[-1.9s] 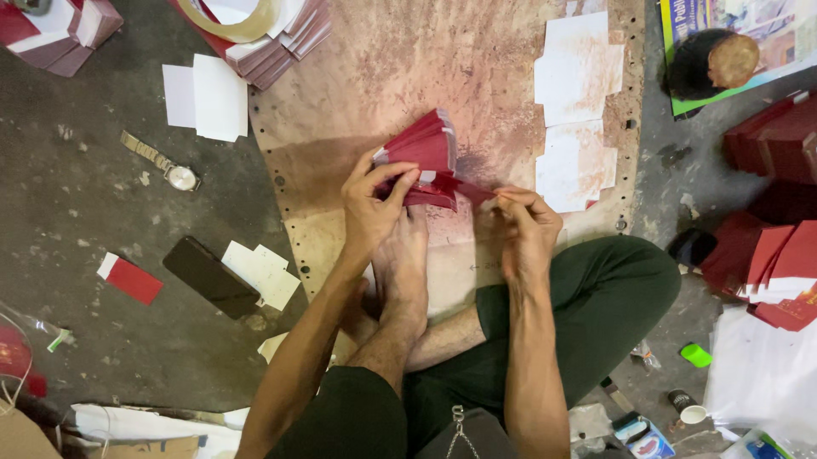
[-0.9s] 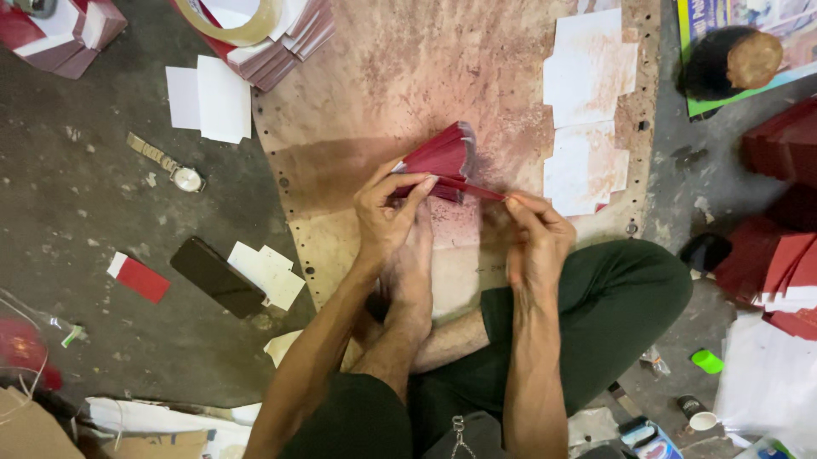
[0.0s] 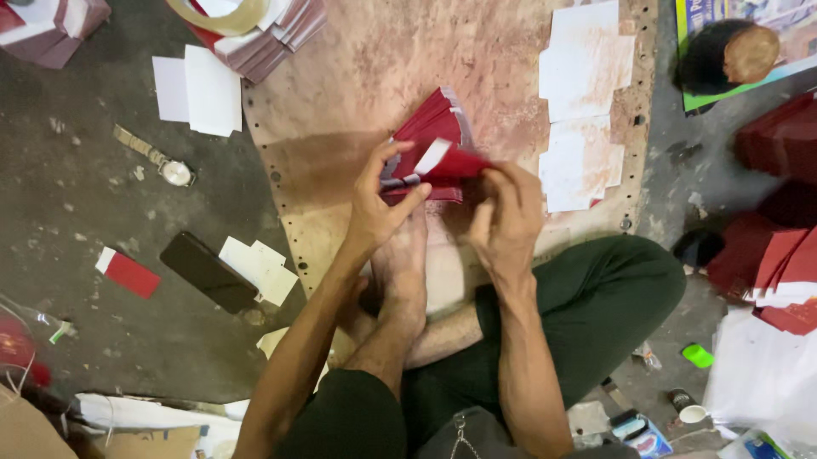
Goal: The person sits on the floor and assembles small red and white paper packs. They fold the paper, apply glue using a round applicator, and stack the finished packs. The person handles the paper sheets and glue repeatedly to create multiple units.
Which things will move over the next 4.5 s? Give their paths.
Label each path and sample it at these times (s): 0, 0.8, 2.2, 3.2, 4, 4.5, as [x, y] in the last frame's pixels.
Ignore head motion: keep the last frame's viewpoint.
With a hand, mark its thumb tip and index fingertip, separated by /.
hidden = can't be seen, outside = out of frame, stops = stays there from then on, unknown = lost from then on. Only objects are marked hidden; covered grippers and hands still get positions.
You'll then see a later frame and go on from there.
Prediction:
stack of red and white paper pack blanks: [431, 147] [441, 159] [428, 196] [436, 237] [427, 197] [439, 213]
left hand: [426, 192]/[407, 150] [411, 179]/[412, 156] [420, 188]/[420, 165] [418, 211]/[422, 204] [410, 219]/[415, 184] [417, 223]/[422, 201]
right hand: [493, 205]/[490, 176] [430, 209]/[421, 155] [436, 220]/[427, 179] [431, 238]/[456, 186] [439, 227]/[471, 159] [432, 201]/[438, 176]

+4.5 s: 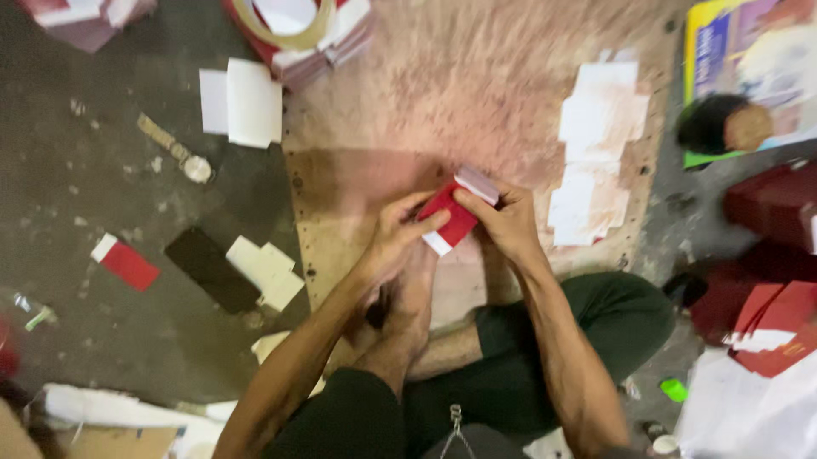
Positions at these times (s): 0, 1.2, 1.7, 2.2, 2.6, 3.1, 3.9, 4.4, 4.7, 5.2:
stack of red and white paper pack blanks: [457, 212] [440, 226] [459, 142] [455, 127] [523, 144] [515, 139] [520, 143] stops
round black applicator with wooden knob: [724, 125] [724, 125] [724, 125] [724, 125] [724, 125] [724, 125] [724, 125] [724, 153] [694, 123] [791, 132]
colourful school booklet: [760, 66] [760, 66] [760, 66] [760, 66] [760, 66] [760, 66] [760, 66] [789, 76] [763, 53] [763, 53]
left hand: [435, 220]/[440, 198] [432, 224]/[438, 202] [414, 175]/[426, 134] [406, 166]/[425, 131] [502, 149]/[509, 137] [472, 142]/[456, 110] [475, 175]/[513, 141] [486, 172]/[509, 145] [490, 168]/[514, 141] [480, 180]/[512, 145]
right hand: [453, 200]/[460, 176] [450, 219]/[447, 192] [437, 189]/[453, 135] [491, 122]/[508, 72] [488, 175]/[529, 133] [478, 166]/[547, 115] [548, 151]/[631, 111] [727, 156]/[745, 146] [674, 135]/[696, 117] [803, 131]/outside

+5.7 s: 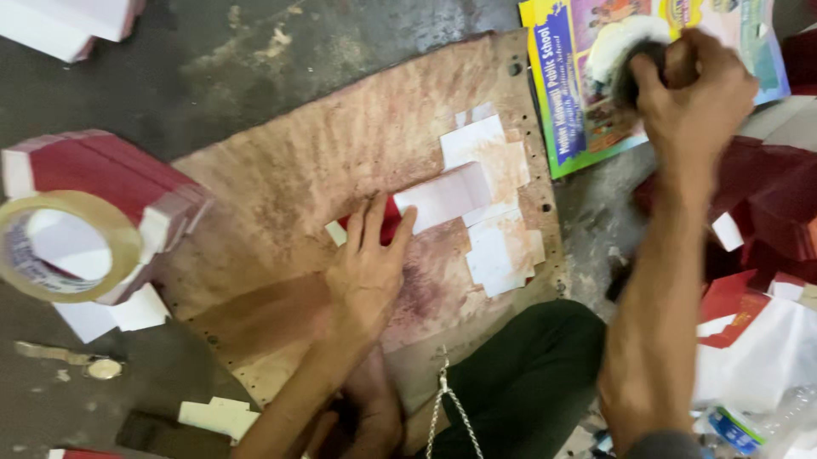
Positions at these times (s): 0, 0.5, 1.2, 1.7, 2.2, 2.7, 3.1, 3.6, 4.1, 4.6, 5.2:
stack of red and white paper pack blanks: [419, 207] [408, 212] [430, 210] [426, 208] [424, 207] [419, 212] [426, 191] [414, 205] [419, 212] [427, 204] [382, 226]
round black applicator with wooden knob: [651, 74] [425, 205] [547, 214] [570, 183] [442, 243] [501, 200] [482, 226] [455, 206] [502, 185] [515, 243] [418, 203]
left hand: [383, 258]/[410, 210] [405, 238]/[369, 180] [411, 232]/[381, 186] [410, 238]/[374, 186] [402, 235]/[372, 183] [417, 233]/[385, 185] [403, 230]/[370, 175] [418, 235]/[378, 185] [412, 234]/[379, 187] [405, 244]/[370, 195] [403, 248]/[362, 193]
right hand: [632, 71]/[670, 66] [433, 232]/[460, 184] [548, 218]/[555, 174] [518, 192]/[557, 148] [426, 241]/[448, 204] [506, 224]/[504, 185] [456, 233]/[482, 186] [445, 223]/[468, 180] [501, 215]/[502, 188] [479, 246]/[513, 211] [425, 244]/[436, 210]

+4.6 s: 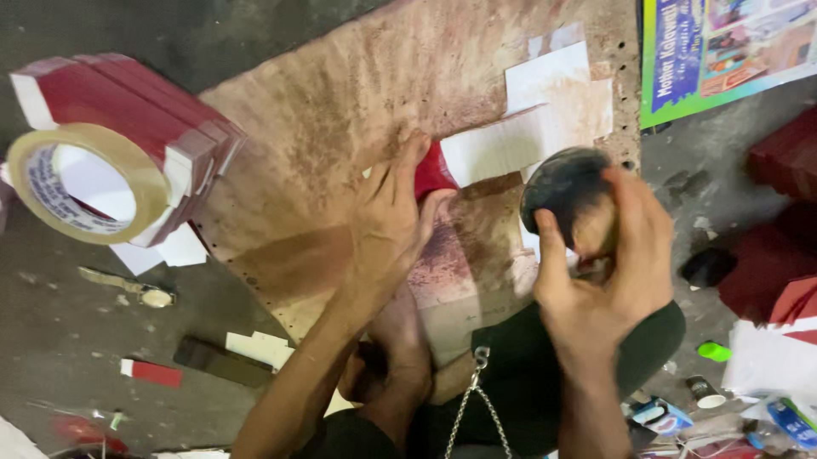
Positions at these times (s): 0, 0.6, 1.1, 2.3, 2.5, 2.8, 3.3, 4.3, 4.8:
stack of red and white paper pack blanks: [472, 154] [420, 178] [479, 167] [472, 146] [475, 150] [476, 155] [515, 125] [412, 256] [408, 249]
stack of red and white paper pack blanks: hidden hidden hidden hidden hidden [362, 60] [342, 85] stops
round black applicator with wooden knob: [574, 204] [462, 152] [738, 51] stops
left hand: [445, 199]/[408, 141] [443, 203]/[400, 139] [450, 201]/[436, 169] [427, 176]/[429, 140] [430, 174]/[434, 149] [372, 63]/outside [458, 158]/[473, 97] [401, 278]/[389, 240] [382, 255]/[399, 229]
right hand: [529, 205]/[576, 164] [466, 201]/[481, 161] [551, 170]/[547, 157] [460, 208]/[566, 90] [458, 205]/[556, 96] [473, 201]/[545, 103] [567, 159]/[600, 113] [433, 266]/[448, 272] [442, 274]/[447, 286]

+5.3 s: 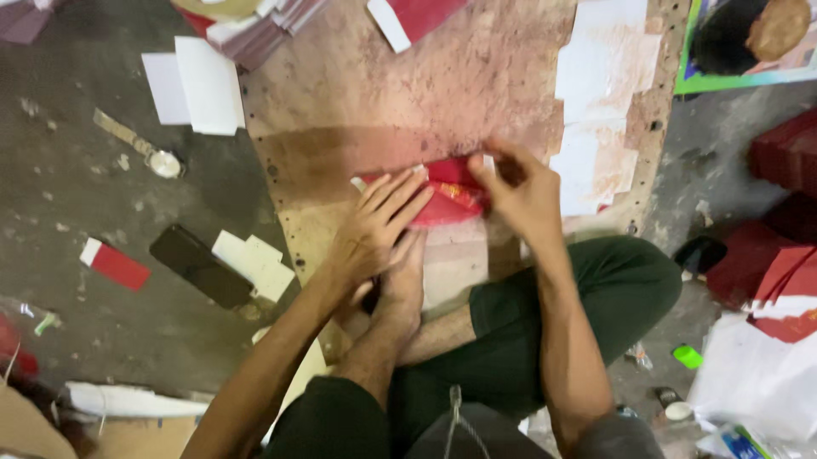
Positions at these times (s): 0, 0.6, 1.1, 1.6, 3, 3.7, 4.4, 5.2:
left hand: [417, 235]/[426, 195] [434, 240]/[432, 193] [431, 241]/[430, 191] [433, 236]/[429, 185] [428, 226]/[428, 183] [427, 234]/[429, 187] [423, 225]/[427, 182] [433, 231]/[425, 183]
right hand: [472, 168]/[486, 147] [473, 184]/[489, 159] [487, 170]/[494, 162] [464, 174]/[478, 155] [465, 169]/[487, 143] [479, 165]/[482, 157] [461, 170]/[471, 152] [461, 167]/[473, 152]

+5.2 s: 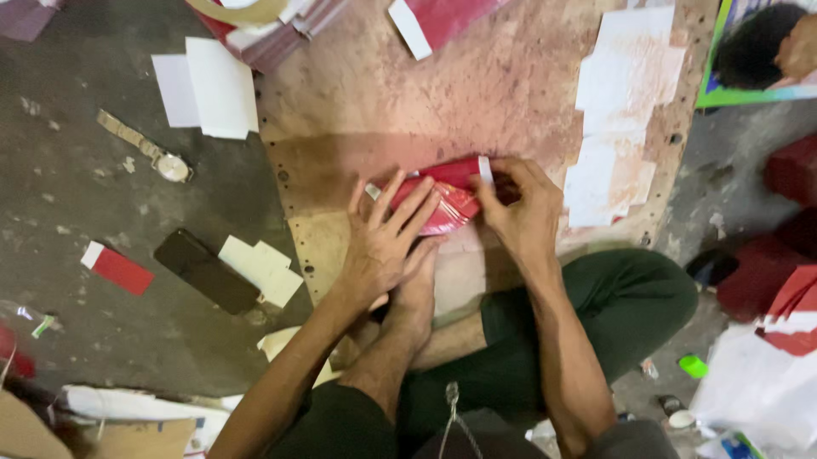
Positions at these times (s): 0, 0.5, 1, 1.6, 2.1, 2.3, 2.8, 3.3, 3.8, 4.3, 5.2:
stack of red and white paper pack blanks: [437, 195] [437, 203] [437, 198] [439, 192] [439, 189] [441, 183] [445, 180] [442, 180] [441, 170] [457, 178] [452, 177]
left hand: [439, 243]/[434, 195] [440, 243]/[433, 193] [441, 241]/[433, 192] [438, 239]/[435, 192] [443, 238]/[432, 184] [445, 233]/[436, 181] [445, 230]/[431, 172] [429, 219]/[437, 176] [425, 219]/[431, 174] [432, 223]/[435, 177] [434, 222]/[437, 172]
right hand: [471, 181]/[484, 166] [479, 175]/[488, 165] [478, 174]/[481, 165] [470, 175]/[486, 160] [480, 167]/[489, 157] [474, 166]/[488, 151] [481, 160]/[493, 144] [454, 182]/[481, 146] [455, 172]/[476, 136] [457, 179]/[490, 145] [487, 156]/[497, 138]

